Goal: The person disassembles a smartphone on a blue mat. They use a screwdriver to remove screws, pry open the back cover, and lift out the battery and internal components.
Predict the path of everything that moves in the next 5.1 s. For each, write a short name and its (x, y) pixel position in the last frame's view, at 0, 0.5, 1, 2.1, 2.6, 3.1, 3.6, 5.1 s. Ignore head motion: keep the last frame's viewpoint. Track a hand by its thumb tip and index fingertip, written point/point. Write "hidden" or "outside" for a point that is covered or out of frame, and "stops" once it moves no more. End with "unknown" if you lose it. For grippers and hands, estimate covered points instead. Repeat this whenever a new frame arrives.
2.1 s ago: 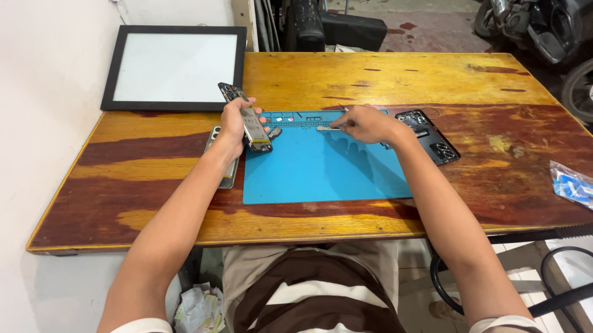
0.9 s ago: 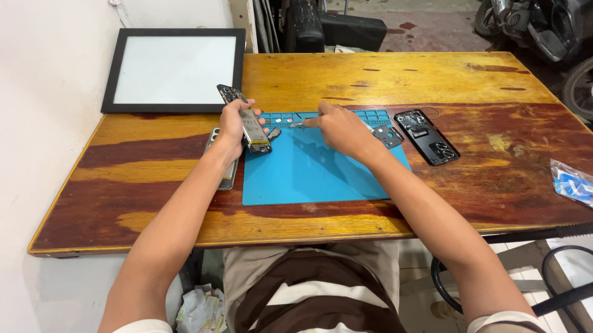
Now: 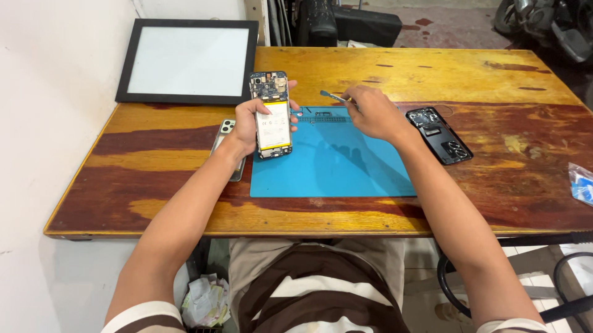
phone chassis with circuit board: (271, 115) (278, 121) (285, 128) (287, 130) stops
metal pry tool: (341, 100) (343, 133) (341, 84) (340, 85) (340, 89) (337, 90) (337, 88) (331, 88)
white battery with yellow edges: (273, 126) (279, 132) (282, 141) (283, 142) (285, 143) stops
left hand: (266, 108)/(294, 84) (271, 115)/(303, 90) (299, 119)/(310, 113) (303, 125)/(312, 117) (304, 126)/(311, 119) stops
right hand: (347, 104)/(345, 100) (335, 133)/(334, 129) (343, 79)/(343, 79) (345, 77)/(345, 79) (345, 78)/(343, 80) (344, 78)/(341, 83) (343, 79)/(340, 82) (335, 81)/(334, 83)

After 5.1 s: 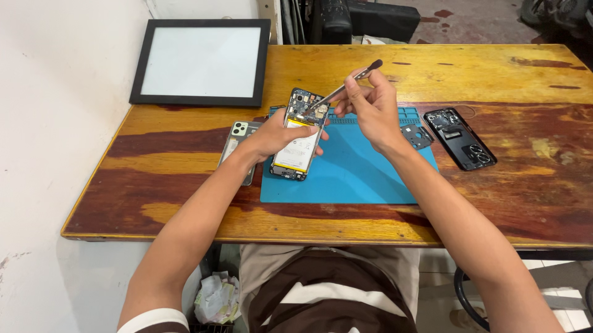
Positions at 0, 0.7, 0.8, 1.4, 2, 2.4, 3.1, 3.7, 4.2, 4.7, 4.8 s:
metal pry tool: (345, 86) (352, 86) (353, 89) (329, 116) (324, 129) (321, 129) (329, 125) (335, 122) (328, 128) (340, 114) (346, 109)
white battery with yellow edges: (296, 147) (295, 145) (295, 144) (303, 135) (306, 138) (306, 141) (309, 138) (308, 141) (316, 148) (330, 134) (333, 131)
left hand: (317, 130)/(325, 121) (313, 126)/(321, 120) (311, 117)/(318, 120) (278, 87)/(311, 103) (291, 90)/(314, 105) (290, 92)/(319, 105) (295, 96)/(317, 103) (289, 97)/(328, 100) (303, 103)/(329, 117) (311, 115)/(319, 106) (315, 119)/(314, 116)
right hand: (350, 79)/(348, 81) (358, 74)/(356, 79) (357, 77)/(356, 81) (311, 126)/(316, 125) (309, 129)/(314, 130) (311, 130)/(316, 130) (317, 129)/(322, 128) (315, 134)/(316, 112) (309, 134)/(318, 118) (332, 117)/(335, 97) (334, 111)/(338, 95)

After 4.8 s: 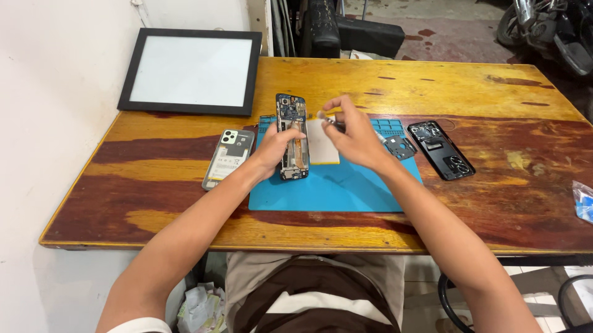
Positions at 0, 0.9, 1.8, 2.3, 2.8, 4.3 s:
phone chassis with circuit board: (293, 136) (291, 136) (292, 138) (298, 133) (299, 124) (306, 95)
metal pry tool: (335, 122) (333, 156) (336, 144) (320, 154) hidden hidden
white battery with yellow edges: (322, 142) (347, 167) (347, 174) stops
left hand: (305, 131)/(304, 128) (290, 128)/(312, 129) (284, 113)/(313, 130) (280, 105)/(303, 116) (264, 101)/(301, 111) (279, 100)/(296, 104)
right hand: (323, 124)/(328, 109) (332, 169)/(329, 153) (322, 163)/(334, 143) (298, 173)/(314, 133) (305, 154)/(322, 121) (320, 122)/(317, 110)

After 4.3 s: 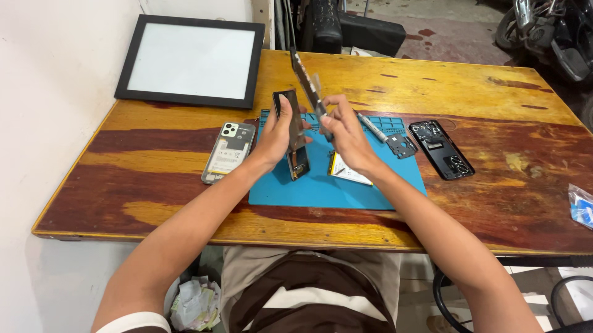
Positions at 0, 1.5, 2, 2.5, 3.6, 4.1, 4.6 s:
phone chassis with circuit board: (310, 93) (323, 77) (324, 74) (322, 80) (256, 91) (256, 89) (251, 85)
metal pry tool: hidden hidden hidden hidden (316, 142) (307, 151) (306, 144)
display panel with orange flex cable: (292, 134) (288, 173) stops
left hand: (283, 97)/(300, 101) (292, 153)/(274, 137) (280, 140)/(268, 134) (281, 124)/(275, 120) (233, 77)/(269, 74) (238, 77)/(269, 75) (259, 78)/(245, 69)
right hand: (323, 120)/(321, 108) (341, 104)/(344, 89) (344, 103)/(345, 88) (341, 106)/(344, 89) (302, 151)/(307, 141) (289, 166)/(305, 153) (299, 170)/(319, 162)

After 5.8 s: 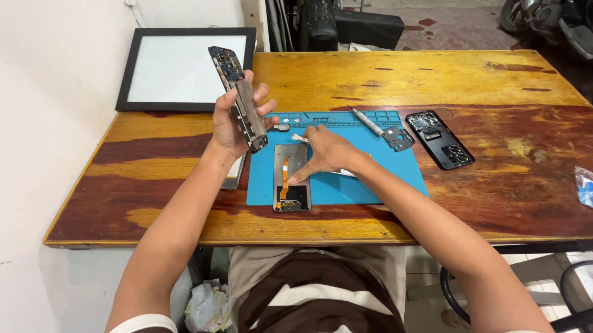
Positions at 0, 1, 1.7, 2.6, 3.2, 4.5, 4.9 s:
phone chassis with circuit board: (238, 98) (246, 96) (274, 113) (268, 88) (269, 108) (280, 126) (278, 126)
metal pry tool: (302, 139) (322, 101) (353, 85) (333, 90) (375, 78) (339, 120) (342, 108)
display panel with orange flex cable: (291, 178) (310, 141) (346, 120) (322, 119) (349, 115) (366, 143) (369, 140)
left hand: (232, 93)/(249, 82) (250, 81)/(247, 81) (263, 91)/(295, 92) (258, 86)/(250, 64) (237, 76)/(288, 89) (257, 91)/(296, 101) (267, 94)/(298, 100)
right hand: (294, 187)/(308, 140) (309, 131)/(305, 125) (342, 97)/(334, 104) (321, 117)/(330, 79) (364, 69)/(338, 85) (335, 127)/(337, 119) (334, 111)/(336, 107)

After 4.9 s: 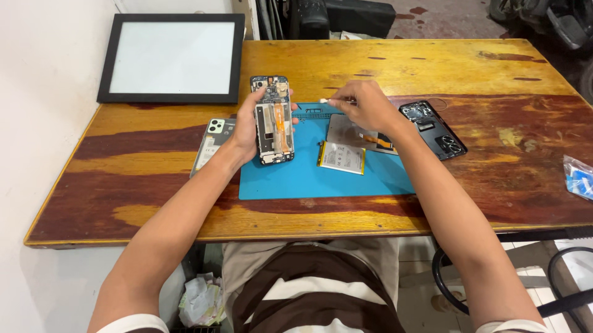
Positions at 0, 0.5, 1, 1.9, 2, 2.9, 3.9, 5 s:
phone chassis with circuit board: (272, 120) (274, 119) (274, 119) (279, 119) (280, 118) (277, 113) (267, 104) (271, 98)
metal pry tool: (337, 101) (334, 138) (338, 125) (307, 116) (307, 117) (302, 142) (289, 161) hidden
left hand: (260, 87)/(293, 93) (276, 114)/(294, 93) (287, 114)/(292, 95) (278, 106)/(297, 98) (279, 105)/(296, 99) (267, 103)/(294, 97) (266, 107)/(280, 85) (297, 112)/(291, 78)
right hand: (330, 104)/(331, 99) (340, 168)/(345, 144) (336, 141)/(340, 129) (303, 121)/(289, 98) (301, 117)/(291, 100) (286, 145)/(277, 119) (278, 158)/(268, 144) (301, 116)/(310, 108)

